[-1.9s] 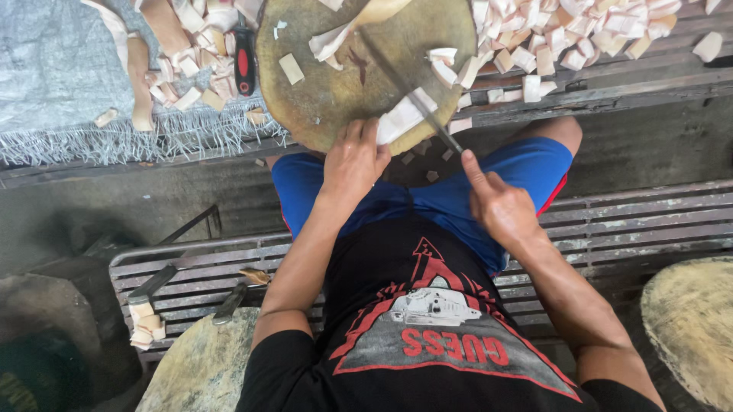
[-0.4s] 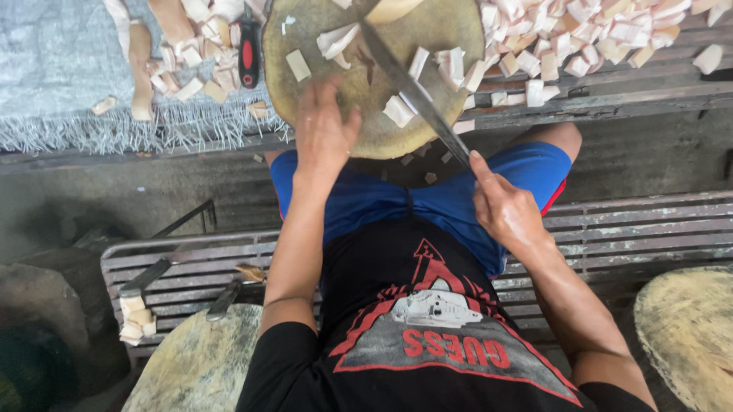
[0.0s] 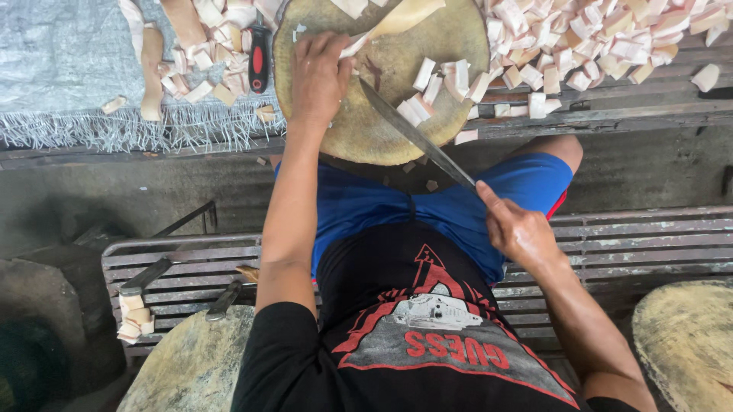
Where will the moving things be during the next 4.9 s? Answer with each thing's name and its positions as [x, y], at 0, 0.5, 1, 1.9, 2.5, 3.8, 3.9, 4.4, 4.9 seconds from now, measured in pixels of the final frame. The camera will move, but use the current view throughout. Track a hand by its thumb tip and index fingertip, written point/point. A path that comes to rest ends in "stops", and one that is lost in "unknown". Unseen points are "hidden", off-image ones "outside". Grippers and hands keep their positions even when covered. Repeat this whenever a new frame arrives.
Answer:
large machete knife: [433, 151] [526, 71] [518, 100] [488, 103] [439, 107] [426, 112] [439, 105] [429, 120] [478, 61]
long curved pork skin strip: [384, 26] [361, 13] [426, 95] [410, 116] [396, 123] [391, 124] [390, 125] [391, 116] hidden
left hand: [347, 63]/[342, 35] outside [386, 138]/[397, 125] [369, 154]/[381, 129] [359, 150]/[374, 140] [369, 143]/[378, 135] [372, 142]/[376, 138] [298, 92]/[302, 72] outside
right hand: [492, 216]/[481, 183] [542, 124]/[548, 87] [529, 161]/[544, 125] [507, 188]/[521, 156] [487, 195]/[486, 156] [479, 197]/[477, 160] [489, 195]/[492, 161] [479, 199]/[477, 165] [511, 135]/[514, 94]

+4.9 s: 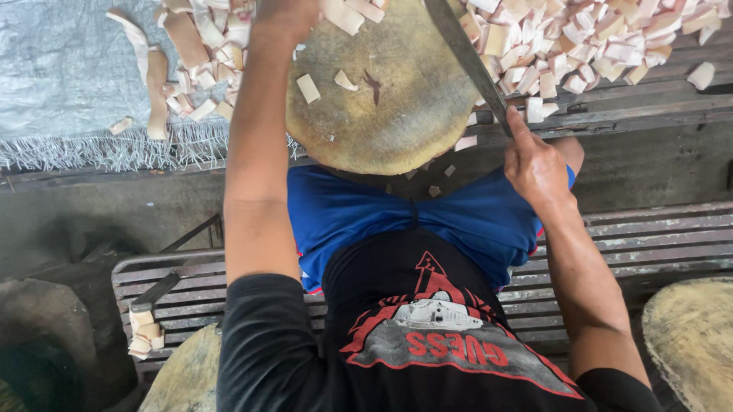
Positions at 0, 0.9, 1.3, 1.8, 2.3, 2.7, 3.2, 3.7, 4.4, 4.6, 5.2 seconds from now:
large machete knife: [479, 76] [541, 105] [494, 106] [459, 112] [422, 134] [429, 129] [409, 159] [447, 65] [299, 90] [328, 92] [484, 103]
pink-streaked pork skin strip: [340, 14] [425, 118] [409, 133] [406, 132] [405, 130] [401, 134] [402, 127] hidden hidden hidden hidden
long tan pork skin strip: [157, 93] [157, 93] [157, 93] [157, 93] [157, 93] [157, 93] [157, 93] [157, 93] [159, 93] [149, 85] [418, 116]
left hand: [319, 8]/[311, 4] [402, 151]/[406, 126] [380, 166]/[378, 147] [386, 160]/[381, 149] [393, 151]/[387, 141] [404, 155]/[387, 137] [347, 149]/[342, 142] [304, 94]/[297, 73] [162, 108]/[147, 102] [149, 82]/[149, 75] [373, 146]/[386, 122]
right hand: [513, 147]/[515, 107] [540, 183]/[567, 155] [520, 188]/[531, 160] [495, 198]/[500, 165] [478, 209]/[470, 173] [481, 212]/[481, 179] [487, 223]/[472, 192] [465, 121]/[463, 72] [332, 134]/[322, 91] [354, 136]/[346, 91] [499, 181]/[513, 147]

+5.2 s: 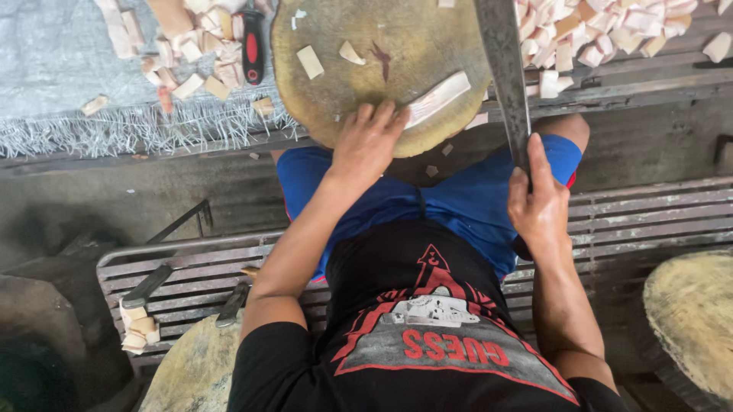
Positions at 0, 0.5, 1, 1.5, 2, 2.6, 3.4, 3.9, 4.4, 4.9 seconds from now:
large machete knife: [511, 86] [512, 90] [475, 99] [469, 96] [482, 94] [517, 105] [439, 80] [487, 42] [553, 71] [645, 97]
long tan pork skin strip: [434, 100] [432, 104] [429, 104] [421, 110] [416, 108] [412, 114] hidden hidden hidden hidden
wide pork skin strip: [170, 16] [170, 16] [170, 16] [170, 16] [170, 16] [170, 16] hidden hidden [415, 54] [430, 99]
left hand: [388, 133]/[403, 107] [392, 143]/[396, 128] [395, 146]/[396, 128] [399, 140]/[400, 123] [403, 140]/[401, 125] [405, 139]/[400, 124] [249, 68]/[241, 58] outside [378, 109]/[380, 75] [388, 135]/[402, 111]
right hand: [523, 169]/[541, 133] [534, 182]/[545, 149] [518, 192]/[521, 156] [519, 185]/[520, 151] [519, 188]/[528, 155] [529, 192]/[550, 165] [501, 152]/[493, 120] [517, 114]/[519, 79] [551, 150]/[579, 112] [594, 191]/[648, 171]

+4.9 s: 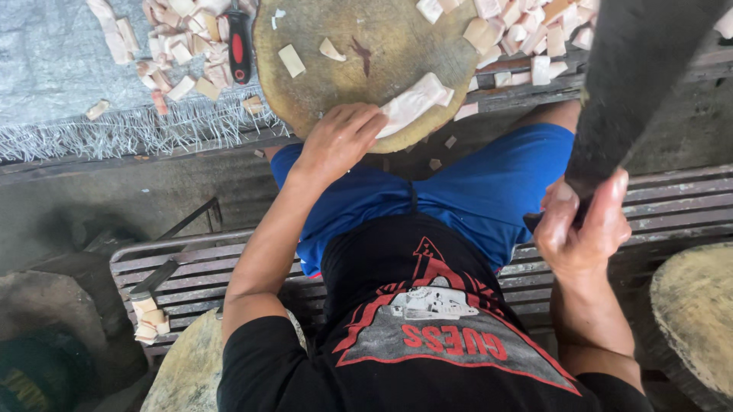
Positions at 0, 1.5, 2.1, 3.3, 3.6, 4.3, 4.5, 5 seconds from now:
large machete knife: [619, 97] [430, 104] [424, 100] [481, 89] [420, 97] [423, 121] [412, 126] outside
wide pork skin strip: [410, 105] [402, 115] [395, 119] [391, 118] [387, 124] [381, 129] [390, 112] hidden
left hand: [371, 142]/[383, 118] [369, 150]/[375, 134] [369, 154]/[379, 132] [371, 150]/[380, 132] [371, 149]/[377, 137] [396, 188]/[390, 184] [408, 178]/[406, 180] [333, 106]/[328, 94]
right hand: [574, 194]/[623, 174] [490, 192]/[484, 157] [486, 182]/[479, 146] [497, 179]/[506, 149] [484, 182]/[479, 147] [493, 193]/[483, 162] [493, 179]/[471, 147] [444, 27]/outside

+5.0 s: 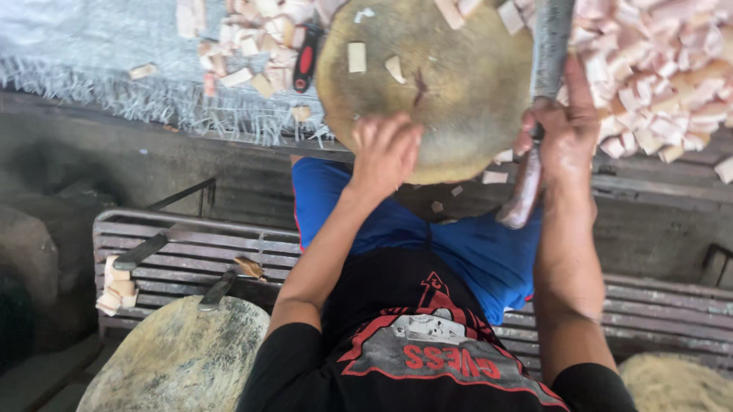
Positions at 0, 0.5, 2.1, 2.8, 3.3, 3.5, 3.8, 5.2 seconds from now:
large machete knife: [550, 57] [455, 36] outside stops
thin pale pork fat strip: [186, 17] [186, 17] [186, 17] outside outside outside outside hidden
handful of pork skin pieces: hidden hidden hidden hidden hidden outside [404, 12] [393, 78]
left hand: [415, 140]/[418, 128] outside outside outside outside outside outside [349, 52]/[335, 22]
right hand: [543, 107]/[574, 52] [451, 78]/[467, 28] outside unknown

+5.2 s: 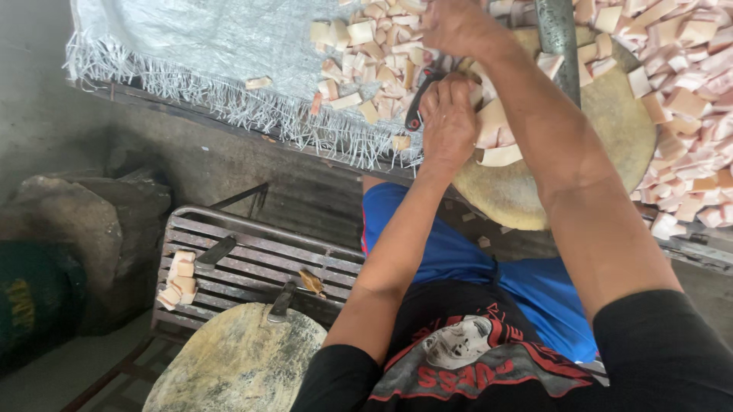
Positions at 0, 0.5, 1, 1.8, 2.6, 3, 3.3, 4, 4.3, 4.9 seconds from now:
large machete knife: [560, 59] [560, 59] [566, 68] [638, 199] outside [705, 250] [631, 221] [646, 228] [716, 277] [672, 246]
flat white pork fat strip: hidden hidden [497, 91] [547, 114] [603, 218] [603, 225] [613, 223] [605, 218] [585, 224] [641, 212]
left hand: [472, 112]/[468, 84] [470, 111]/[469, 86] [475, 108]/[471, 84] [568, 115]/[573, 91] [554, 233]/[573, 203] [565, 232]/[580, 210] [572, 235]/[584, 212] [571, 229]/[576, 224] [550, 236]/[558, 228] [600, 250]/[610, 211]
right hand: [430, 48]/[428, 22] [425, 43]/[425, 22] [566, 114]/[567, 102] [623, 257]/[641, 231] [689, 343]/outside [675, 341]/[723, 329] [626, 327]/[657, 298] [640, 320]/[675, 298] [678, 355]/outside [663, 335]/[702, 315]

